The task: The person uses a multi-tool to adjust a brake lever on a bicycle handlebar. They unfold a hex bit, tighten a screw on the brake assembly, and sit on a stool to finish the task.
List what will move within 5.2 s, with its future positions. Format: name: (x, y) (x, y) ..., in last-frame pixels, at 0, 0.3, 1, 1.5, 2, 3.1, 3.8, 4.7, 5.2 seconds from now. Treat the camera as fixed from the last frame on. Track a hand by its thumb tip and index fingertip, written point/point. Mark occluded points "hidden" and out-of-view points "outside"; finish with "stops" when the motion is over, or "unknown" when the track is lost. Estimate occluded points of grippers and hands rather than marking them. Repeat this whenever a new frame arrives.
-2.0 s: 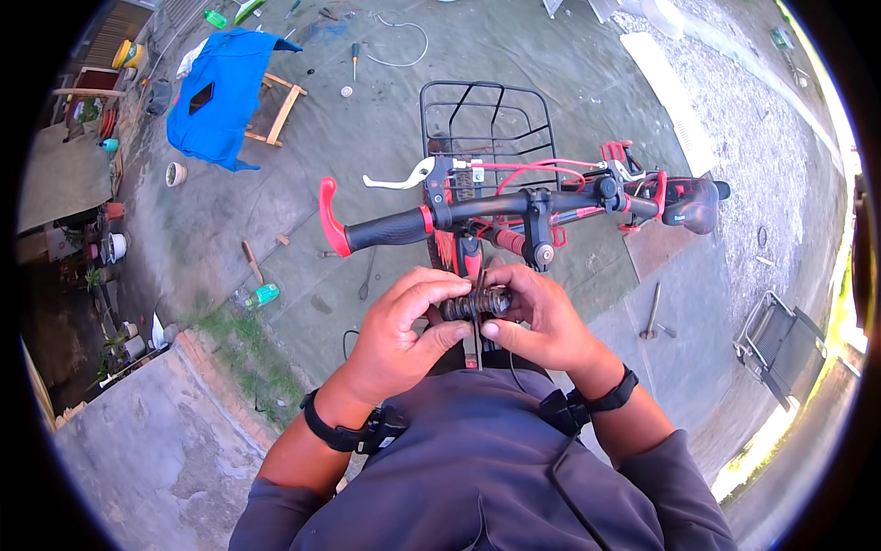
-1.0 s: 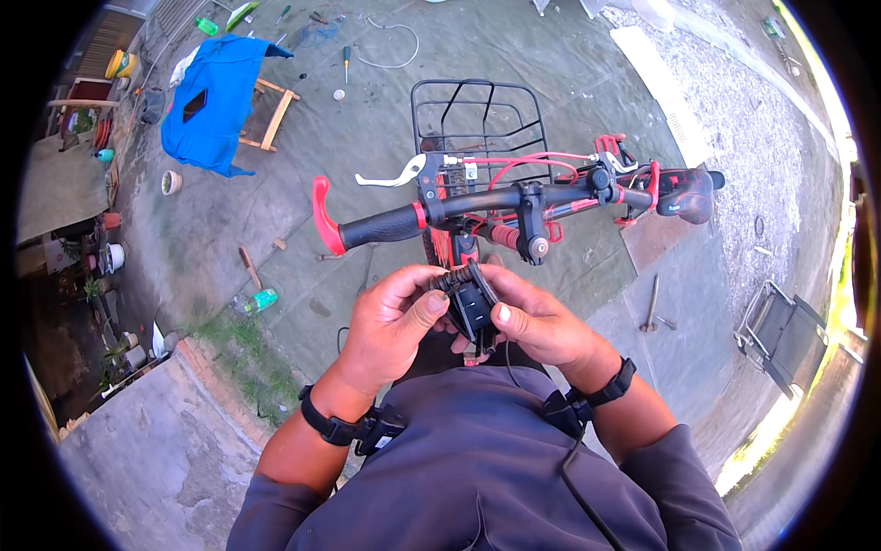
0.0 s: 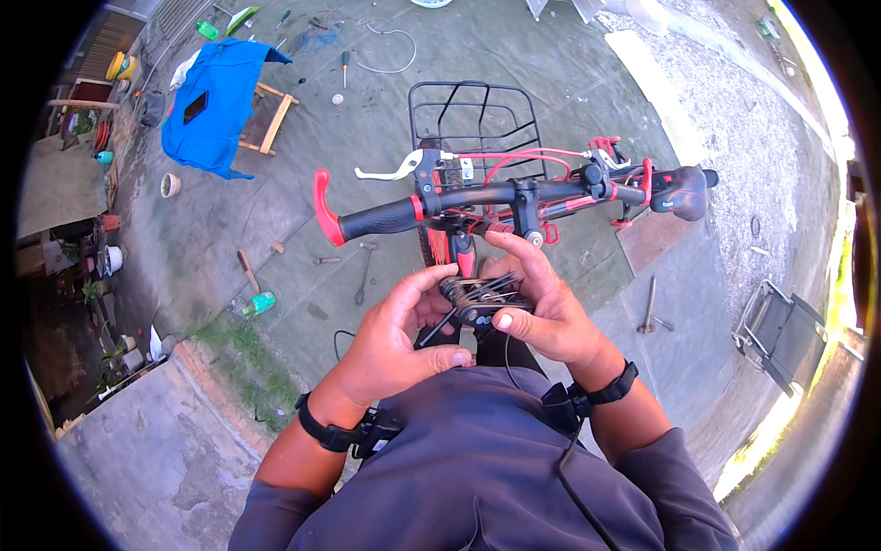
black folding multi-tool: (482, 299) (487, 305) (475, 333) (477, 343) (485, 320) (493, 365) (489, 330) (481, 328) (480, 322)
left hand: (469, 359)/(453, 269) (464, 357)/(453, 279) (451, 377)/(465, 311) (441, 386)/(466, 325) (445, 360)/(474, 346) (460, 319)/(470, 306) (421, 286)/(439, 287) (457, 341)/(455, 289) (452, 341)/(448, 281)
right hand: (493, 325)/(487, 241) (487, 342)/(490, 263) (496, 335)/(473, 305) (487, 352)/(471, 323) (502, 332)/(486, 283) (511, 323)/(465, 325) (506, 320)/(488, 296) (492, 368)/(491, 298) (501, 352)/(488, 283)

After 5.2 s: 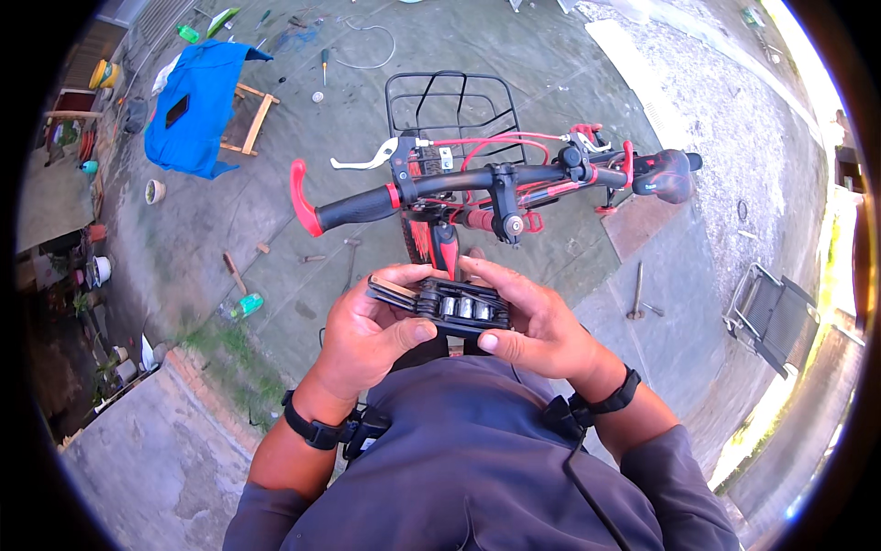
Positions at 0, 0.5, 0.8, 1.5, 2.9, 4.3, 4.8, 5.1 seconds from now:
black folding multi-tool: (460, 306) (461, 310) (462, 302) (451, 287) (437, 298) (465, 317) (458, 291) (461, 290)
left hand: (433, 327)/(427, 266) (446, 344)/(437, 275) (448, 336)/(439, 275) (451, 308)/(448, 263) (420, 300)/(415, 261) (442, 309)/(440, 280) (436, 298)/(426, 263) (436, 301)/(429, 268)
right hand: (483, 336)/(467, 267) (487, 323)/(465, 279) (489, 318)/(475, 269) (457, 325)/(462, 265) (454, 317)/(454, 284) (468, 383)/(478, 313) (469, 327)/(465, 282) (465, 327)/(457, 264)

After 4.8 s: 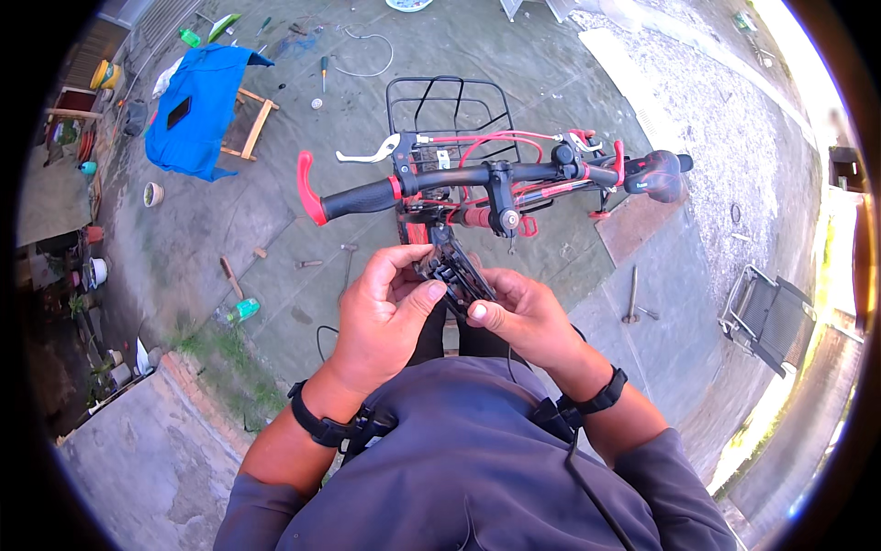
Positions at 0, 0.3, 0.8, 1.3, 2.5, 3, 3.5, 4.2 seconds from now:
black folding multi-tool: (457, 278) (460, 277) (458, 283) (460, 282) (442, 270) (435, 276) (454, 277) (445, 263)
left hand: (436, 283)/(427, 251) (437, 285)/(430, 254) (429, 287)/(429, 261) (440, 288)/(434, 264) (439, 289)/(418, 238) (417, 275)/(413, 235) (439, 285)/(437, 249) (441, 300)/(450, 270)
right hand: (469, 314)/(464, 273) (465, 312)/(456, 255) (463, 318)/(443, 264) (457, 294)/(442, 273) (457, 303)/(454, 317) (485, 291)/(462, 296) (463, 267)/(449, 251) (476, 248)/(462, 234)

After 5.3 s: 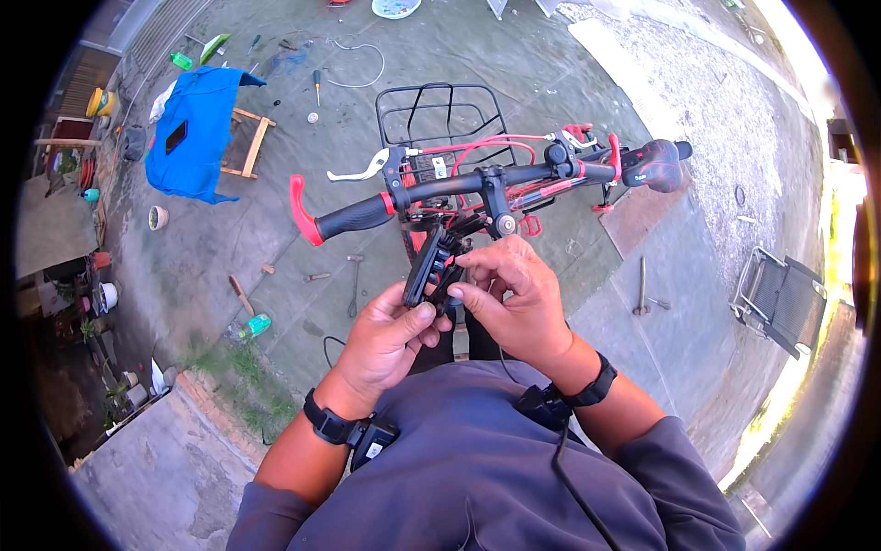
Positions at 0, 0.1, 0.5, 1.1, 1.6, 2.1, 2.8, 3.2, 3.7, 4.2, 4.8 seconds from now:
black folding multi-tool: (432, 267) (435, 267) (434, 264) (441, 268) (448, 268) (445, 268) (441, 263) (437, 262) (444, 282) (473, 288) (485, 292)
left hand: (425, 306)/(431, 285) (427, 306)/(434, 286) (426, 297)/(435, 283) (433, 302)/(441, 289) (443, 305)/(451, 288) (446, 307)/(447, 289) (445, 299)/(441, 285) (434, 290)/(429, 277) (443, 316)/(443, 302) (445, 321)/(449, 308) (440, 324)/(442, 285)
right hand: (456, 290)/(465, 266) (455, 290)/(466, 268) (454, 297)/(468, 285) (468, 300)/(461, 297) (476, 295)/(460, 294) (487, 294)/(469, 296) (478, 304)/(467, 291) (451, 323)/(445, 304) (466, 299)/(474, 254) (479, 284)/(474, 264) (506, 278)/(493, 266)

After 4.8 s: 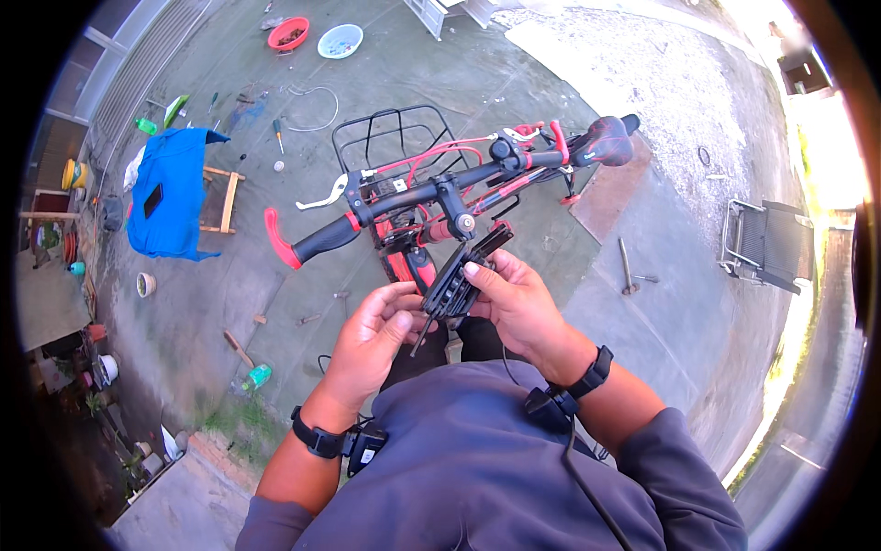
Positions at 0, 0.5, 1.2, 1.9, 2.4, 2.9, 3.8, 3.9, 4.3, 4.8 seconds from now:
black folding multi-tool: (456, 282) (470, 275) (354, 289) (346, 248) (332, 265) (330, 261) (332, 239) (331, 240) (326, 234) (306, 245)
red and black bicycle with basket: (446, 190) (446, 190) (446, 190) (434, 200) stops
left hand: (419, 319)/(416, 286) (496, 304)/(467, 244) (322, 253)/(333, 260) (350, 223)/(329, 232) (331, 242)/(315, 252) (327, 238)/(312, 247) (354, 230)/(322, 233) (354, 236)/(319, 233) (352, 244)/(320, 218) (327, 229)/(305, 229)
right hand: (471, 265)/(458, 258) (495, 261)/(462, 292) (511, 213)/(503, 196) (415, 233)/(401, 205) (418, 225)/(400, 204) stops

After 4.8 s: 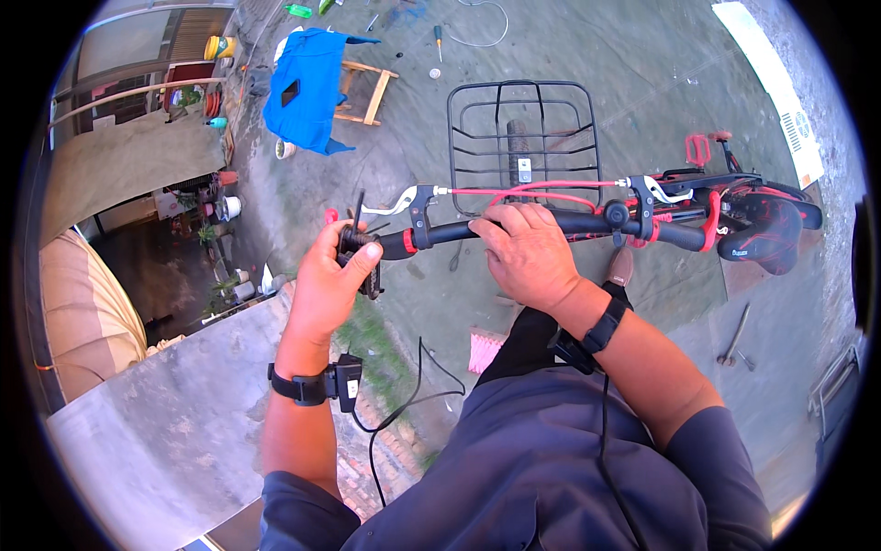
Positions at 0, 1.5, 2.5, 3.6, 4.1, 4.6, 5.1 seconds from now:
black folding multi-tool: (358, 256) (480, 304) (416, 293) (407, 290) (422, 283) (424, 281) (418, 272)
red and black bicycle with basket: (526, 223) (513, 226) (490, 206) (519, 213) (513, 212) (505, 209) (501, 207)
left hand: (378, 249)/(367, 232) (359, 210)/(422, 220) (391, 251)/(441, 243) (440, 237)/(433, 274) (439, 234)/(446, 268) (443, 236)/(442, 272) (442, 239)/(434, 274)
right hand: (495, 248)/(479, 223) (459, 303)/(496, 255) (388, 296)/(435, 254) (373, 295)/(433, 253) (396, 287)/(438, 249) (419, 291)/(421, 250) (418, 281)/(420, 255)

